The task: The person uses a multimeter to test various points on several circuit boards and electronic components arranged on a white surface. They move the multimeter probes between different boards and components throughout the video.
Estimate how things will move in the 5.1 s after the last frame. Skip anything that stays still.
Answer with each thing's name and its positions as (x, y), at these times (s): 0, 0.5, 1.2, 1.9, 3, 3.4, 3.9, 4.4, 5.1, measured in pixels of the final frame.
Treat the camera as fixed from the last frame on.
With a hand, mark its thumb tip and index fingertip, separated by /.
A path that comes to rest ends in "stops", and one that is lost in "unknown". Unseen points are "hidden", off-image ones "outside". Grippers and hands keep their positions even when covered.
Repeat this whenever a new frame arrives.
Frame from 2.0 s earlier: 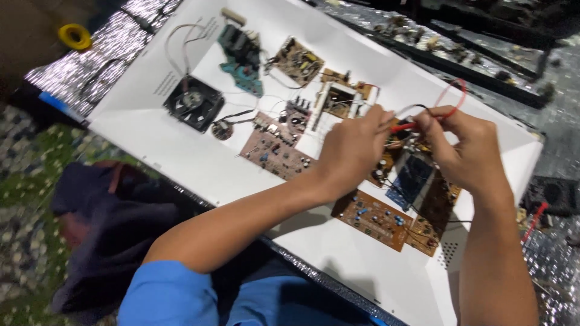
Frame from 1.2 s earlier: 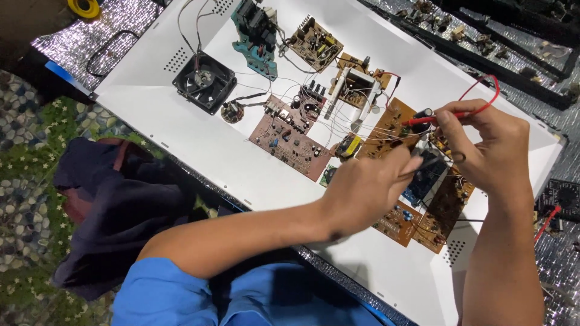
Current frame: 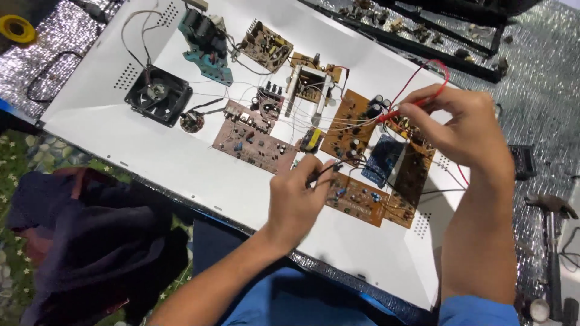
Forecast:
red multimeter probe: (395, 113) (403, 138) (394, 142) (385, 143) (384, 146) (383, 144) (388, 140) (383, 141) (379, 139)
black multimeter probe: (314, 179) (325, 166) (350, 149) (349, 136) (349, 134) (352, 124) (347, 119) (342, 124) (336, 118)
left hand: (332, 168)/(324, 178) (347, 160)/(340, 169) (367, 141)/(356, 161) (354, 138)/(353, 152) (360, 127)/(351, 150) (359, 123)/(353, 141) (354, 117)/(349, 137) (356, 118)/(348, 138) (349, 114)/(342, 136)
right hand: (401, 109)/(402, 106) (409, 136)/(409, 135) (400, 142)/(397, 134) (391, 141)/(388, 131) (389, 144)/(386, 137) (387, 141)/(386, 132) (393, 136)/(394, 132) (391, 136)/(389, 132) (388, 135)/(385, 132)

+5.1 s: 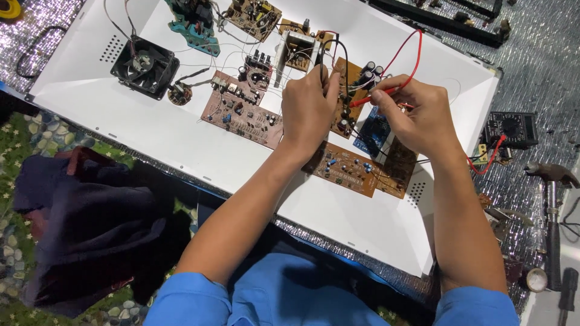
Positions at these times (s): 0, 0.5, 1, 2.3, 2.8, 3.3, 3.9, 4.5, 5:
red multimeter probe: (367, 100) (384, 90) (358, 106) (352, 109) stops
black multimeter probe: (323, 80) (322, 81) (324, 97) (322, 98) (323, 99) (322, 98) (322, 96) (325, 103) (325, 102)
left hand: (336, 75)/(329, 99) (337, 79)/(328, 102) (336, 89)/(327, 108) (334, 89)/(327, 110) (333, 89)/(327, 112) stops
right hand: (375, 94)/(373, 91) (395, 78)/(392, 81) (364, 98)/(359, 96) (358, 104)/(355, 99) stops

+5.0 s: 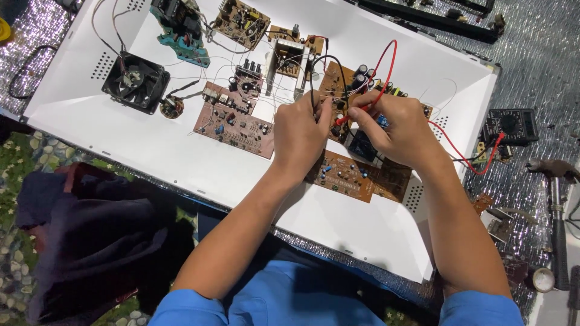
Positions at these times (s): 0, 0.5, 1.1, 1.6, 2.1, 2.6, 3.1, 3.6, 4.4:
red multimeter probe: (346, 118) (344, 120) (341, 120) (343, 115) (343, 115) (349, 101) (345, 100) stops
black multimeter probe: (316, 110) (315, 110) (315, 110) (314, 108) (313, 107) (302, 95) (309, 83) (319, 85) (316, 84)
left hand: (327, 100)/(319, 124) (324, 99)/(319, 122) (325, 101)/(320, 122) (325, 97)/(320, 121) (325, 97)/(320, 120) (319, 79)/(312, 105) (324, 77)/(315, 78) (334, 78)/(321, 93) (332, 78)/(320, 89)
right hand: (352, 109)/(350, 107) (350, 111)/(347, 107) (347, 111)/(345, 106) (350, 109)/(347, 104) (349, 108)/(349, 102) (357, 96)/(354, 93) (353, 102)/(350, 98) stops

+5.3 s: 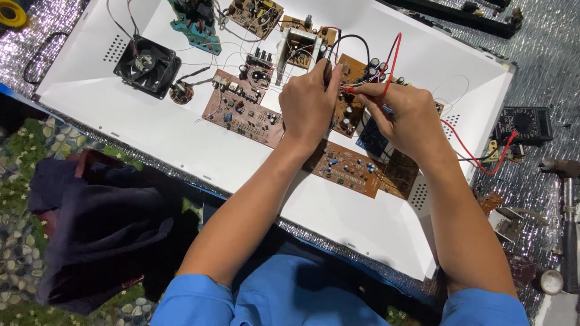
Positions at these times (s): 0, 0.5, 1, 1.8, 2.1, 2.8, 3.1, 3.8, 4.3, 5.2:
left hand: (341, 68)/(331, 82) (341, 67)/(330, 86) (340, 68)/(328, 87) (340, 67)/(329, 88) (340, 67)/(329, 91) (339, 67)/(329, 86) (339, 68)/(328, 86) (339, 67)/(329, 87) (347, 67)/(334, 68) (339, 62)/(328, 58)

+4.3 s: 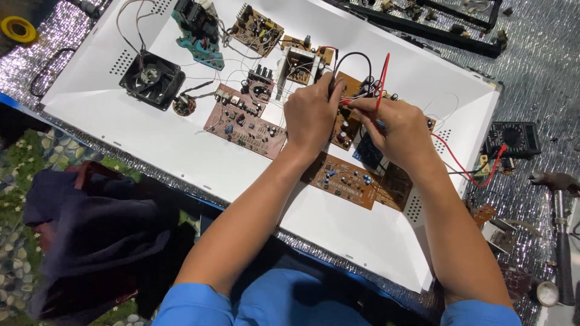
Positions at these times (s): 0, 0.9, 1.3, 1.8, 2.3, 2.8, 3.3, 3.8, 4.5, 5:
black multimeter probe: (331, 87) (323, 78) (326, 81) (324, 81) (323, 81) (324, 85) (319, 86) stops
left hand: (343, 83)/(331, 84) (336, 78)/(326, 74) (338, 79)/(326, 76) (334, 81)/(325, 77) (333, 79)/(323, 76) (333, 85)/(324, 83) (329, 86)/(322, 95) (322, 84)/(313, 83) (322, 85)/(317, 91) (323, 86)/(319, 97)

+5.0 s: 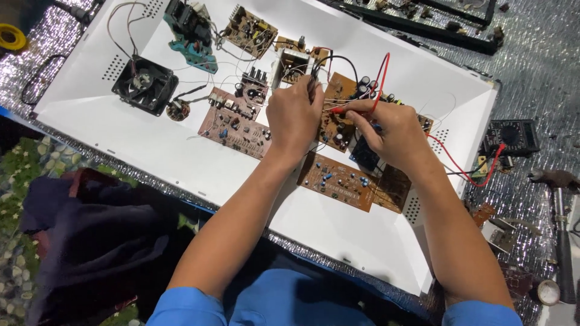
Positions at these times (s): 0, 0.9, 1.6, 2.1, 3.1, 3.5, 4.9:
left hand: (318, 87)/(314, 98) (315, 89)/(313, 104) (312, 87)/(312, 102) (314, 88)/(313, 103) (317, 88)/(315, 107) (320, 86)/(317, 109) (319, 91)/(319, 113)

